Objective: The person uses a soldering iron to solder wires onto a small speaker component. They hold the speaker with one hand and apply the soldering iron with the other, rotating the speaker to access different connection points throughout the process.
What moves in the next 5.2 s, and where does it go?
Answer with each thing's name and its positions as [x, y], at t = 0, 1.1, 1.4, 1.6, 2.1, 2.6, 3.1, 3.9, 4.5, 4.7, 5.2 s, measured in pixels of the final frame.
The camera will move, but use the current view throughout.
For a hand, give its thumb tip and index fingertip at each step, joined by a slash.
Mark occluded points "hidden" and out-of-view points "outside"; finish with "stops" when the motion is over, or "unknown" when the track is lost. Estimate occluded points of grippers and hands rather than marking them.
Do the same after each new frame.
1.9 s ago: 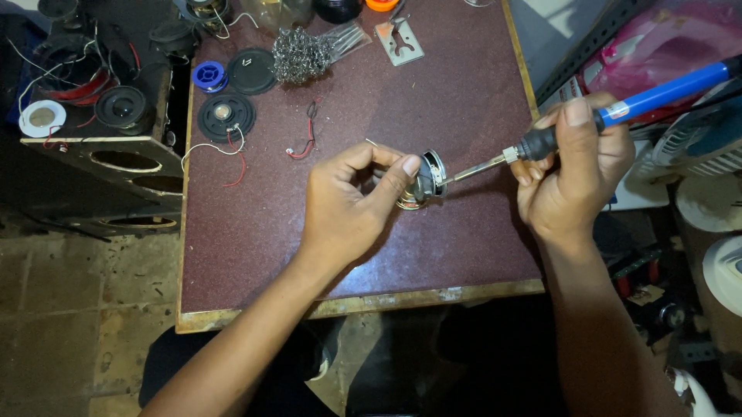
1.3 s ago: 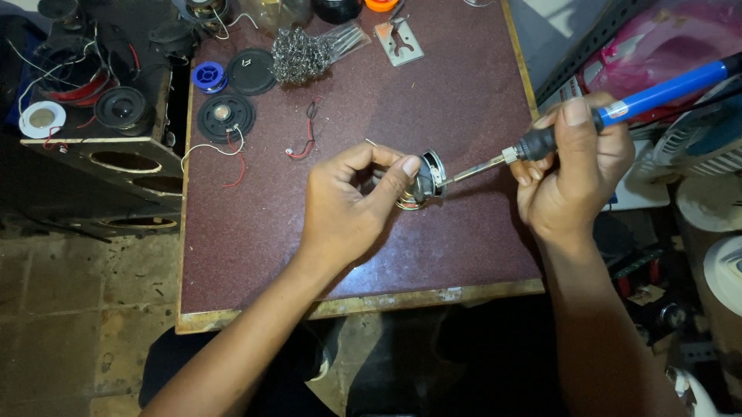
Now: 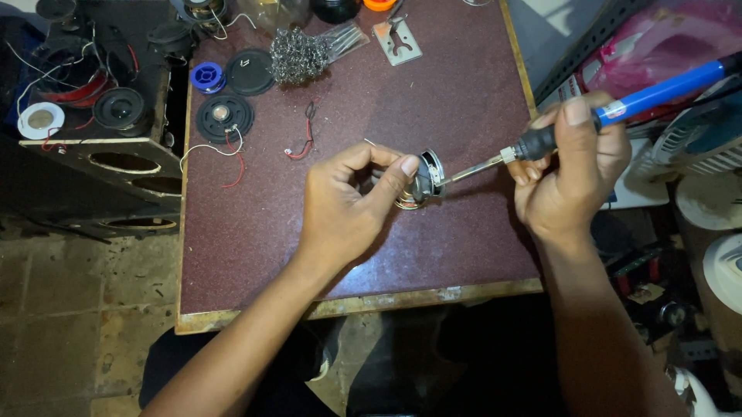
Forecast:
blue-handled soldering iron: [594, 119] [594, 120] [595, 119] [594, 119] [595, 119] [596, 119] [598, 118] [544, 62] [533, 59] [535, 61] [527, 66]
right hand: [573, 107]/[563, 122] [571, 108]/[555, 130] [575, 108]/[556, 129] [575, 107]/[556, 128] [574, 108]/[558, 129] [574, 107]/[558, 128] [577, 106]/[555, 130] [528, 39]/[515, 72] [515, 35]/[504, 73] [520, 34]/[506, 76] [507, 40]/[499, 83]

